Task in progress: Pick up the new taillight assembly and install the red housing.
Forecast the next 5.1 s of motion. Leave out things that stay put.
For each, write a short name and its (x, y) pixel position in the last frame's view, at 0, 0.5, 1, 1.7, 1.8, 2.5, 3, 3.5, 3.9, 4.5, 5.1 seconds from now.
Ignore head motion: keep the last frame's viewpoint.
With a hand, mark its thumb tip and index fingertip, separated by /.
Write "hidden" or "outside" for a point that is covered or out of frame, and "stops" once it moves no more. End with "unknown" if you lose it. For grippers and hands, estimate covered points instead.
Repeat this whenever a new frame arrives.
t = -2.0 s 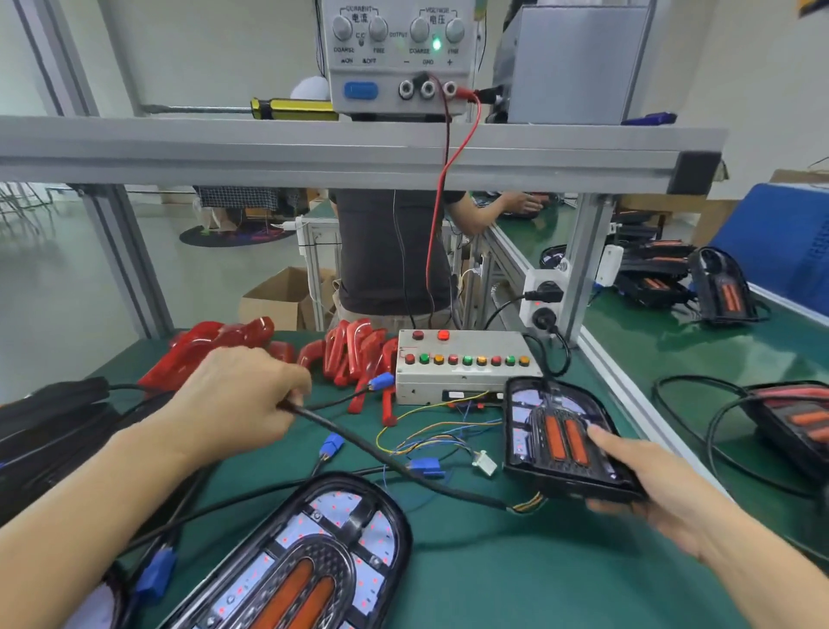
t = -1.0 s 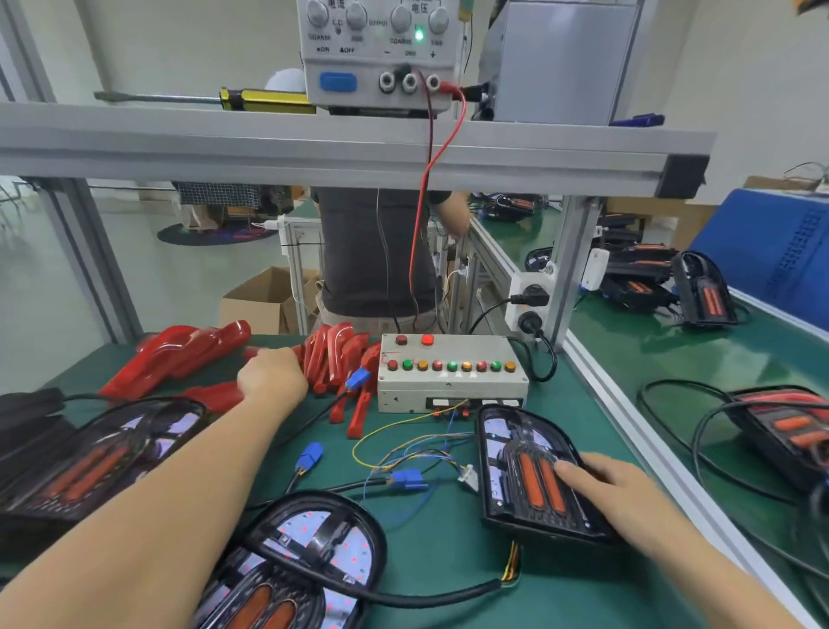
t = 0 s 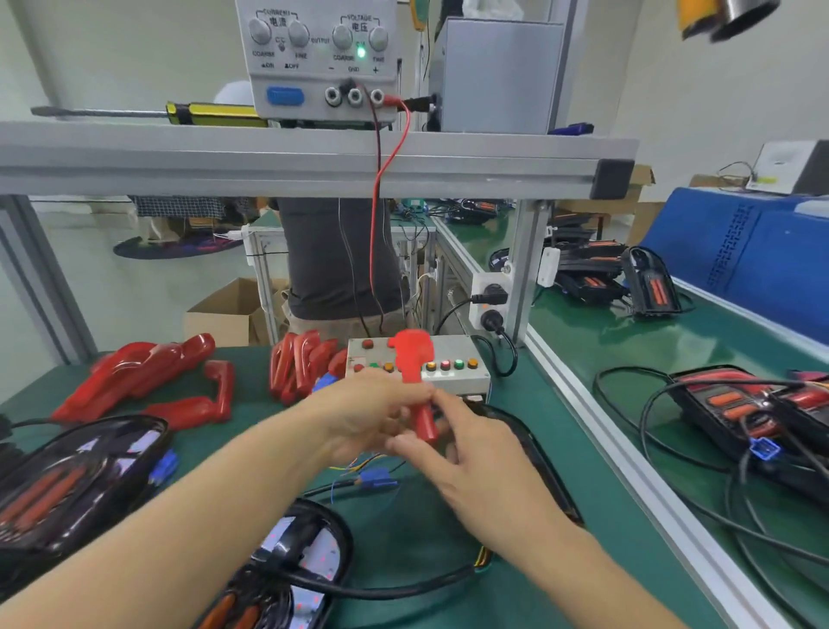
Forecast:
black taillight assembly with cable: (534, 457) (534, 457) (485, 465) (478, 434) (478, 432) (479, 429) (481, 426) (468, 418) (492, 422) (501, 441) (490, 458)
curved red housing piece: (416, 376) (498, 385) (506, 406) (437, 421) (438, 422) (434, 423) (437, 417) (439, 424) (453, 425) (450, 440) (451, 459)
left hand: (436, 392)/(438, 406) (442, 377)/(436, 403) (449, 417)/(464, 417) (427, 365)/(441, 378) (445, 378)/(437, 370) (409, 365)/(434, 375) (415, 366)/(436, 372) (434, 370)/(409, 352) (458, 370)/(443, 349) (447, 390)/(446, 384) (454, 401)/(455, 408)
right hand: (390, 440)/(402, 402) (502, 422)/(493, 420) (508, 437)/(505, 413) (456, 515)/(468, 453) (454, 517)/(467, 454) (457, 505)/(468, 451) (468, 500)/(476, 444) (496, 460)/(503, 460) (479, 493)/(469, 464) (469, 518)/(469, 489) (536, 420)/(527, 401)

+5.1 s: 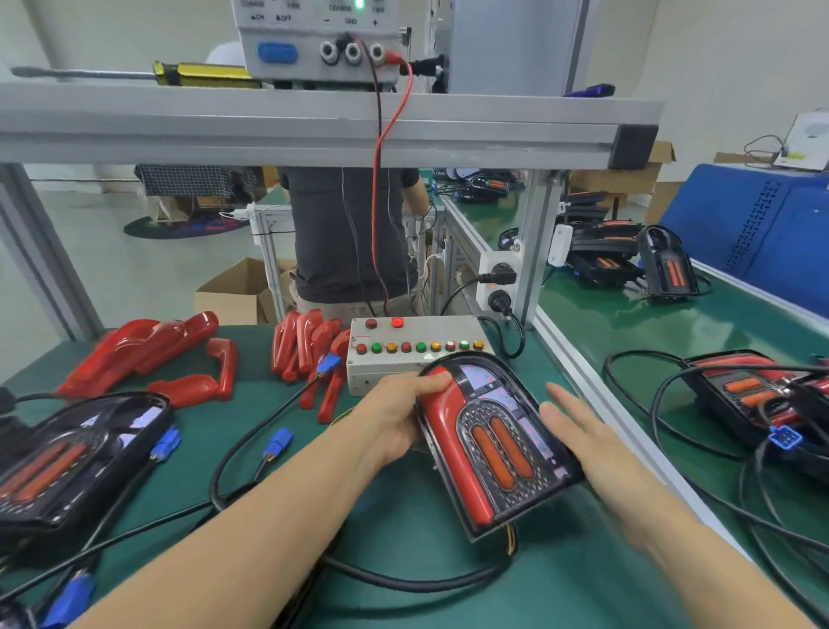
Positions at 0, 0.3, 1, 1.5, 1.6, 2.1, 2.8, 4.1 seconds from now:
black taillight assembly with cable: (492, 441) (503, 450) (505, 453) (500, 454) (509, 472) (518, 454) (498, 454) (493, 461)
curved red housing piece: (452, 441) (464, 441) (462, 444) (477, 437) (488, 465) (482, 448) (466, 449) (453, 458)
curved red housing piece: (225, 363) (225, 363) (258, 342) (435, 348) (467, 361) (541, 369) (535, 421) (534, 422)
left hand: (456, 382)/(458, 389) (342, 332)/(346, 335) (253, 346)/(232, 359) (433, 390)/(450, 379) (472, 401)/(493, 391) (494, 385)/(481, 366) (462, 379)/(462, 391) (480, 363)/(472, 373)
right hand: (541, 403)/(533, 383) (526, 430)/(508, 410) (527, 433)/(504, 422) (486, 386)/(477, 380) (466, 382)/(450, 395) (558, 414)/(543, 411) (542, 445)/(537, 435) (535, 448)/(533, 429)

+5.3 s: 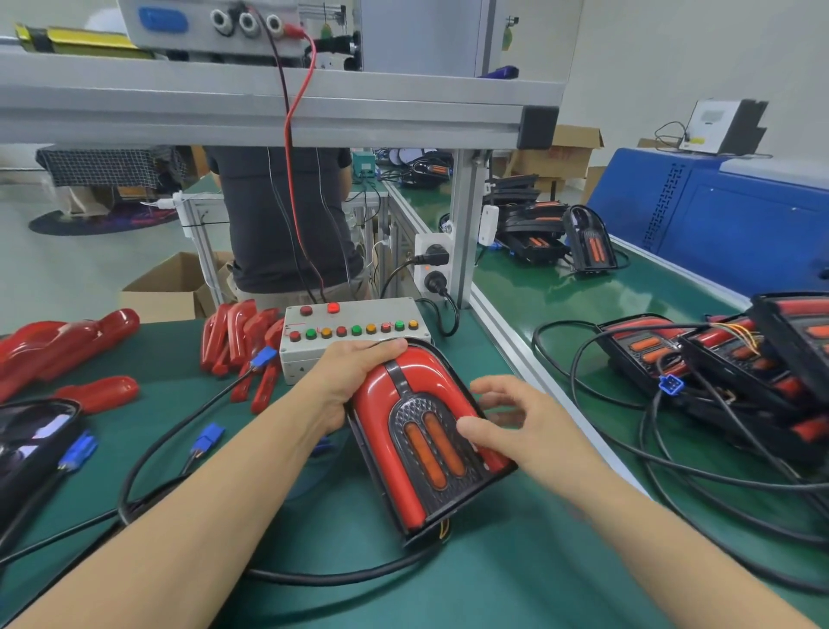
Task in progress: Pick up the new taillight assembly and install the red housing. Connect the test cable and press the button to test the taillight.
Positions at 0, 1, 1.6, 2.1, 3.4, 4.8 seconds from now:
black taillight assembly with cable: (427, 436) (448, 387) (536, 348) (523, 369) (453, 398) (479, 387)
curved red housing piece: (385, 438) (411, 379) (498, 316) (487, 353) (431, 380) (457, 362)
curved red housing piece: (448, 393) (486, 374) (553, 357) (554, 363) (484, 390) (494, 382)
test cable with white connector: (378, 442) (378, 442) (378, 442) (378, 442) (378, 442) (354, 381)
left hand: (409, 345)/(406, 355) (404, 348)/(424, 361) (346, 334)/(345, 326) (162, 322)/(174, 330) (322, 372)/(343, 359) (352, 393)/(354, 383)
right hand: (452, 427)/(462, 394) (473, 401)/(469, 401) (606, 354)/(517, 313) (565, 324)/(521, 333) (461, 359)/(472, 364) (374, 362)/(377, 370)

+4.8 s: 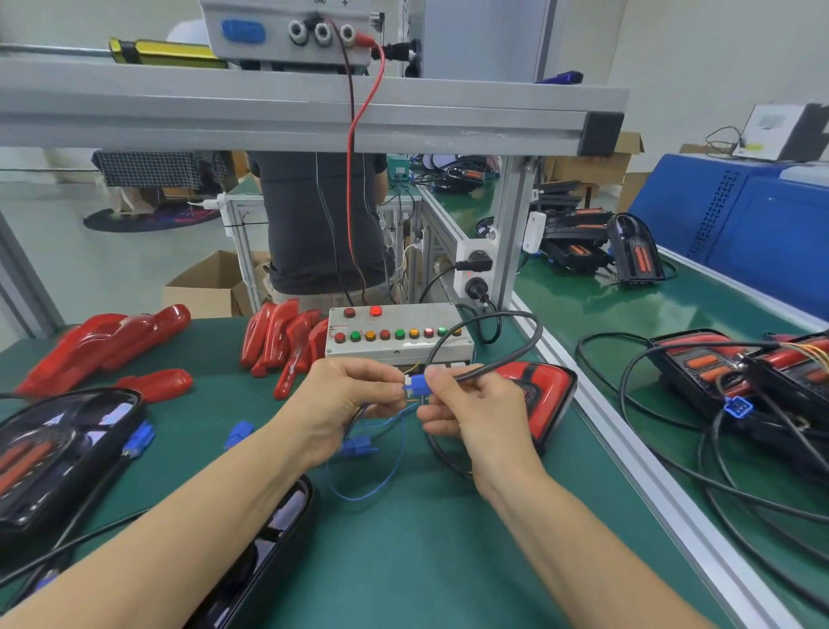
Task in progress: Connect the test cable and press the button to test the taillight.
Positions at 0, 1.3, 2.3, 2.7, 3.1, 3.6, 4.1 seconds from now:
black taillight assembly with cable: (534, 399) (612, 347) (508, 407) (506, 409) (505, 410) (530, 419) (529, 419)
curved red housing piece: (510, 372) (575, 324) (469, 397) (465, 400) (465, 401) (488, 411) (486, 410)
curved red housing piece: (549, 396) (661, 337) (541, 392) (543, 392) (542, 394) (566, 406) (566, 406)
test cable with white connector: (404, 386) (368, 452) (394, 457) stops
left hand: (401, 399)/(405, 389) (364, 436)/(395, 448) (324, 372)/(335, 321) (324, 358)/(342, 323) (324, 356)/(344, 323) (428, 363)/(446, 310) (448, 375)/(432, 322)
right hand: (425, 369)/(427, 376) (636, 351)/(618, 345) (558, 391)/(519, 395) (556, 395)/(514, 396) (555, 396)/(513, 397) (577, 410)/(542, 414) (575, 408)/(543, 416)

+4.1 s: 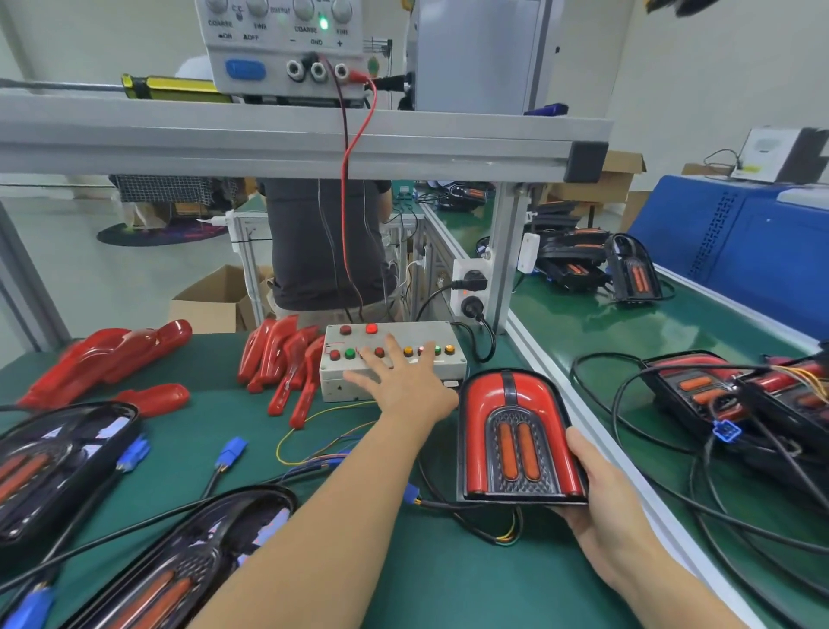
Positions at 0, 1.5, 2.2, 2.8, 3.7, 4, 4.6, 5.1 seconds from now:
black taillight assembly with cable: (517, 440) (539, 433) (535, 429) (526, 438) (557, 447) (557, 447) (561, 445) (540, 442)
curved red housing piece: (475, 429) (501, 419) (496, 416) (489, 427) (519, 406) (519, 406) (527, 426) (504, 414)
curved red housing piece: (553, 427) (583, 424) (579, 420) (564, 430) (583, 442) (583, 442) (569, 411) (570, 416)
test cable with white connector: (384, 475) (384, 475) (384, 475) (384, 475) (404, 457) (371, 436) (383, 484) (383, 484)
left hand: (441, 393)/(426, 340) (428, 382)/(434, 338) (413, 373)/(438, 340) (424, 475)/(444, 439) (409, 467)/(416, 456) (375, 449)/(376, 444) (479, 460)/(449, 441) (540, 457)/(534, 447)
right hand: (564, 429)/(531, 436) (585, 425)/(540, 420) (579, 423)/(542, 417) (564, 428)/(533, 434) (407, 453)/(412, 452) (445, 445)/(455, 458) (556, 410)/(589, 419) (543, 436)/(554, 443)

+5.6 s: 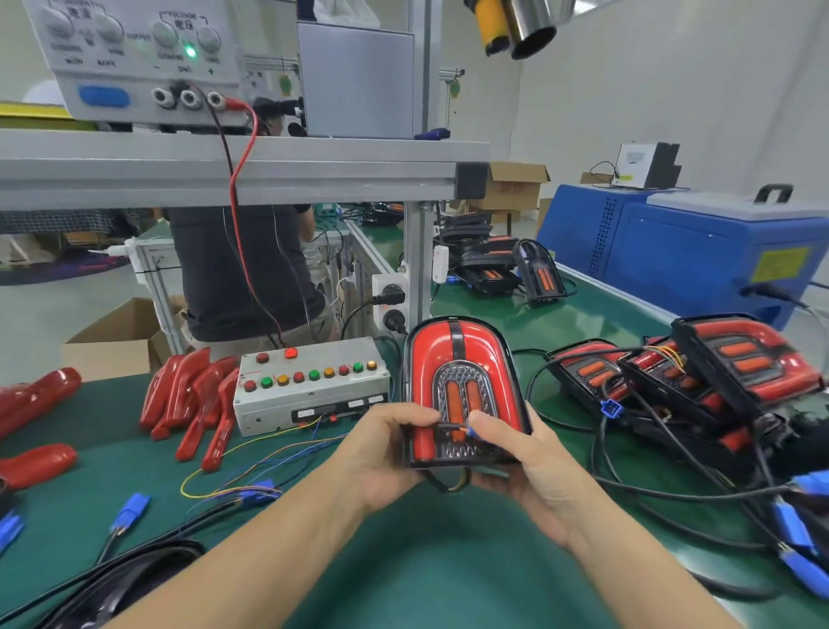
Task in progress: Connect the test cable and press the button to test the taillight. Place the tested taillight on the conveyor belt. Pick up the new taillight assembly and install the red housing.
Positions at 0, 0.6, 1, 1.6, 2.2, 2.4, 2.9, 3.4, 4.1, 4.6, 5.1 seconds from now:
black taillight assembly with cable: (461, 396) (632, 267) (604, 318) (574, 335) (498, 360) stops
black taillight assembly with cable: (123, 590) (123, 590) (123, 590) (123, 590) outside outside (64, 613) (354, 406) (407, 414) (413, 440) (400, 465)
curved red housing piece: (424, 377) (595, 253) (585, 317) hidden hidden hidden hidden hidden hidden hidden hidden
curved red housing piece: (497, 375) (671, 252) (631, 296) hidden hidden hidden hidden hidden hidden hidden hidden
test cable with white connector: (297, 514) (297, 514) (297, 514) (297, 514) (297, 514) (297, 514) (297, 514) (297, 514) (297, 514) (232, 419) (185, 553)
left hand: (441, 431)/(464, 414) (385, 408)/(384, 392) (277, 461)/(283, 425) (224, 506)/(242, 481) (185, 545)/(228, 536) (188, 557)/(224, 553) (239, 429)/(261, 417) (252, 541)/(248, 462) (210, 545)/(203, 540) (122, 446)/(145, 425) (72, 544)/(124, 506)
right hand: (466, 427)/(466, 393) (616, 268)/(643, 264) (591, 304)/(632, 296) (606, 319)/(614, 323) (268, 510)/(262, 516) (209, 561)/(231, 575) (184, 580)/(183, 539) (409, 386)/(389, 382) (450, 398)/(428, 401) (452, 417)/(430, 431) (438, 430)/(415, 455)

